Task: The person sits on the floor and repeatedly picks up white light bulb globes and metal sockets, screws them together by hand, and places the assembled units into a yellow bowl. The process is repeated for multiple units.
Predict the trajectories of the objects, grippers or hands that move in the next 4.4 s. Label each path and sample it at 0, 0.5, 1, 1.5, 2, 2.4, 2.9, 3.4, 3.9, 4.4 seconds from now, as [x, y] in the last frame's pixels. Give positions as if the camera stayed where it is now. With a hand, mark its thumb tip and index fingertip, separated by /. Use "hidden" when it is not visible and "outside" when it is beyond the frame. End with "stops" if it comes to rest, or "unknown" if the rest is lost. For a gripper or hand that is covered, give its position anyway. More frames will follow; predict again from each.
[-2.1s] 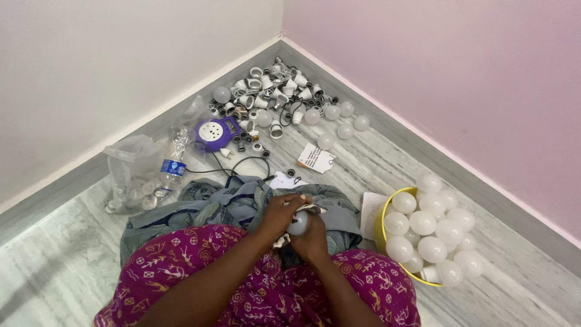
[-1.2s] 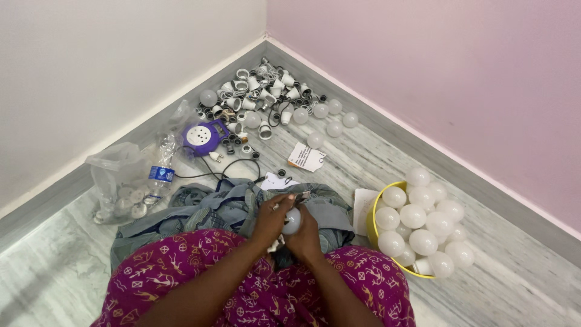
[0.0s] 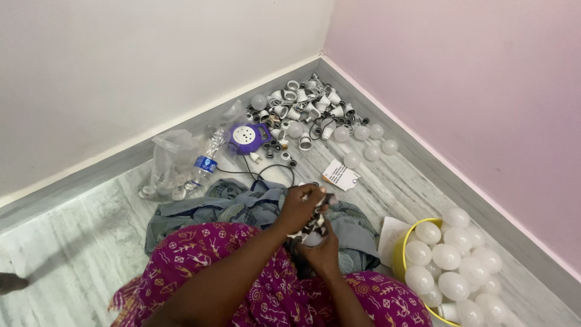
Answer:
white light bulb: [313, 235] [323, 232] [334, 228] [443, 242] [457, 276] [442, 274] stops
black and white patterned rag: [310, 221] [331, 227] [304, 209] [305, 217] [313, 224] [314, 222] [316, 224] [315, 225] [317, 223] [311, 236]
left hand: [324, 190]/[325, 196] [342, 233]/[337, 223] [317, 201]/[319, 212] [321, 205]/[320, 211] [326, 209]/[320, 211] [325, 210]/[321, 213] [328, 211]/[321, 212] [327, 211]/[321, 212] [327, 210]/[322, 214] [322, 223]/[316, 227]
right hand: [299, 242]/[312, 220] [316, 227]/[319, 217] [304, 234]/[329, 212] [376, 250]/[415, 235] [419, 286]/[449, 274] [416, 280]/[445, 271] [413, 281]/[445, 270] [412, 283]/[443, 270] [362, 242]/[376, 216] [329, 207]/[336, 179]

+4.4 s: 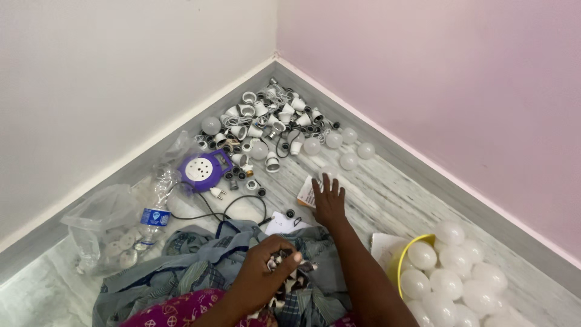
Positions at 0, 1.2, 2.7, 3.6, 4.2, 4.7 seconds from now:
white light bulb: [327, 175] hidden hidden [294, 276] hidden hidden
black and white patterned rag: [289, 272] [282, 248] [309, 260] [296, 253] [308, 264] [314, 265]
left hand: [298, 255]/[293, 258] [289, 235]/[286, 236] [316, 258]/[316, 252] [301, 249]/[302, 248] [315, 265]/[312, 256] [324, 270]/[319, 258]
right hand: [314, 210]/[315, 178] [316, 168]/[324, 145] [287, 276]/[295, 249] [276, 282]/[286, 259] [292, 261]/[296, 248] [301, 258]/[304, 247]

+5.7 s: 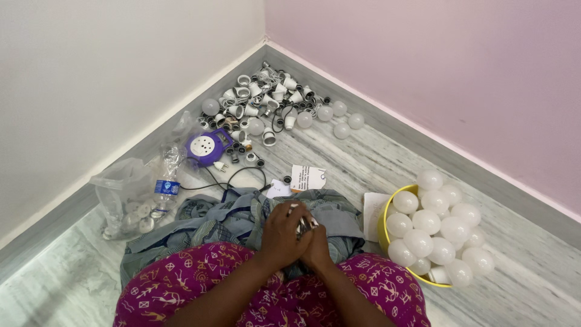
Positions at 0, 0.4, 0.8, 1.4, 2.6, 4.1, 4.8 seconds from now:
white light bulb: hidden [301, 230] [305, 226] [311, 221] hidden hidden [297, 229]
black and white patterned rag: [304, 223] [292, 211] [307, 222] [299, 213] [312, 224] [301, 219] [290, 211]
left hand: [308, 231]/[306, 213] [296, 210]/[302, 204] [308, 230]/[312, 213] [299, 216]/[306, 203] [315, 230]/[319, 214] [306, 225]/[307, 209] [295, 210]/[300, 204]
right hand: [290, 231]/[292, 224] [284, 242]/[292, 222] [294, 233]/[297, 226] [295, 231]/[297, 219] [298, 229]/[297, 218] [294, 228]/[295, 219] [281, 238]/[292, 216]

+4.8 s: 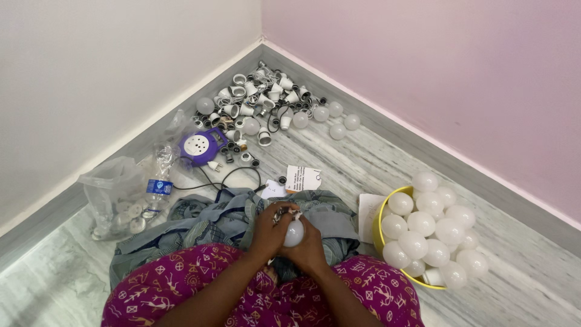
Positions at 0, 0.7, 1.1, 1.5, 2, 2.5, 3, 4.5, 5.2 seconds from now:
black and white patterned rag: [285, 214] [286, 215] [304, 230] [290, 215] [300, 221] [299, 221] [287, 213] [304, 224] [312, 229]
left hand: [291, 214]/[296, 207] [287, 213]/[297, 210] [303, 238]/[311, 227] [286, 215]/[295, 207] [301, 221]/[303, 200] [299, 220]/[298, 207] [294, 208]/[297, 205] [307, 226]/[309, 212] [311, 233]/[313, 212]
right hand: [276, 242]/[287, 220] [272, 245]/[283, 224] [289, 229]/[287, 225] [271, 248]/[283, 230] [285, 228]/[285, 225] [284, 231]/[290, 223] [275, 239]/[286, 223] [293, 221]/[292, 217] [296, 222]/[298, 212]

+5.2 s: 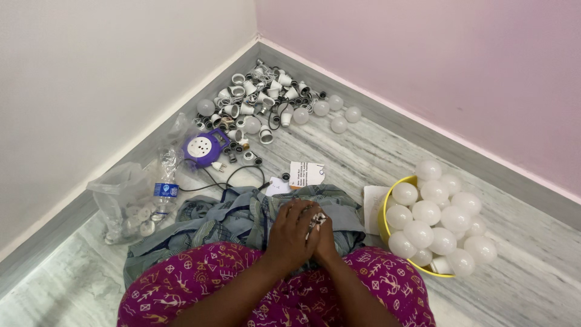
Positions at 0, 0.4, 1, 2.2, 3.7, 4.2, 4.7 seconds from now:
white light bulb: hidden [302, 224] hidden [301, 226] [288, 228] hidden hidden
black and white patterned rag: [315, 223] [297, 209] [313, 220] [301, 209] [288, 210] [296, 213] [301, 219]
left hand: [315, 227]/[316, 206] [300, 208]/[303, 198] [316, 224]/[315, 205] [298, 203]/[301, 196] [294, 208]/[294, 202] [301, 213]/[301, 204] [301, 222]/[306, 211]
right hand: [300, 218]/[301, 208] [285, 231]/[297, 209] [296, 222]/[295, 221] [286, 232]/[297, 217] [273, 235]/[285, 214] [280, 229]/[285, 217] [283, 227]/[285, 220]

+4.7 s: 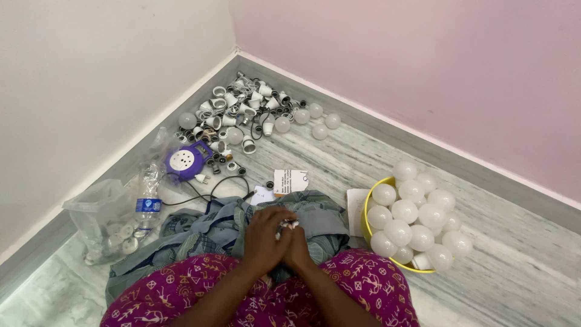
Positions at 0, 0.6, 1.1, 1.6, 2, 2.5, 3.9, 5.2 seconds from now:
white light bulb: hidden [277, 234] [279, 232] [280, 232] [280, 232] hidden [281, 228] [292, 224]
black and white patterned rag: [287, 225] [275, 215] [278, 216] [294, 223] [278, 211] [302, 222] [278, 208] [287, 212]
left hand: [287, 228]/[292, 217] [275, 217]/[281, 209] [280, 216]/[284, 211] [292, 226]/[296, 212] [279, 209]/[288, 205] [300, 230]/[306, 214] [273, 209]/[281, 201] [285, 212]/[290, 202]
right hand: [272, 235]/[274, 227] [260, 247]/[272, 225] [264, 242]/[274, 224] [280, 229]/[280, 223] [266, 242]/[278, 219] [288, 221]/[286, 211] [265, 241]/[276, 219] [278, 228]/[284, 215]

